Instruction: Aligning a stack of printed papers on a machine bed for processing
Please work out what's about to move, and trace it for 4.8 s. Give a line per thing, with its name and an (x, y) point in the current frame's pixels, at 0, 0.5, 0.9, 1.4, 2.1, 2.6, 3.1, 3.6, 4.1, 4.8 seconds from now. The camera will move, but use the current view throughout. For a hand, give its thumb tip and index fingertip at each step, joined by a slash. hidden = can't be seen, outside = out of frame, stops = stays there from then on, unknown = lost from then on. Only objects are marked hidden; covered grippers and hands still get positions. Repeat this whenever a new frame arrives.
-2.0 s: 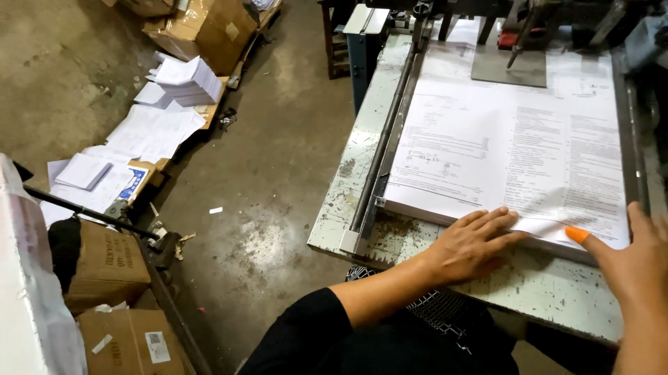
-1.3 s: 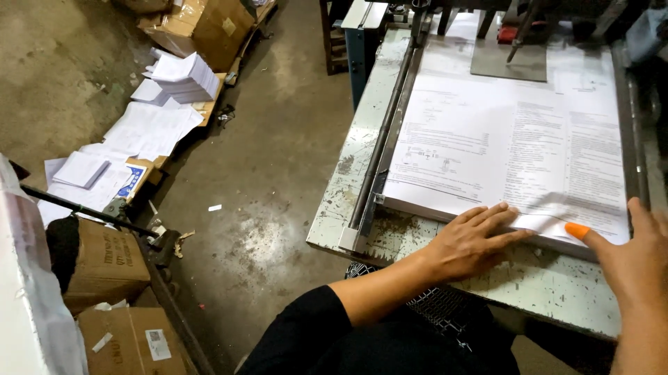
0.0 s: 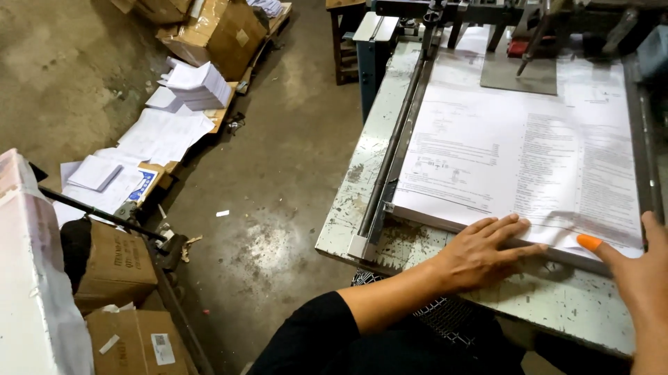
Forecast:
stack of printed paper sheets: (518, 147) (523, 152) (525, 152) (529, 153) (530, 153) (529, 154) (532, 153) (531, 153) stops
left hand: (518, 270)/(542, 247) (525, 271)/(547, 245) (522, 270)/(547, 242) (529, 270)/(554, 243) (529, 268)/(552, 238) (528, 267)/(556, 245) (525, 265)/(551, 238) (527, 267)/(551, 242) (524, 261)/(553, 243) (516, 260)/(544, 238)
right hand: (584, 238)/(652, 213) (588, 240)/(656, 214) (594, 240)/(658, 215) (594, 243)/(661, 214) (595, 239)/(660, 214) (587, 239)/(660, 215) (596, 244)/(660, 214) (589, 240)/(657, 215) stops

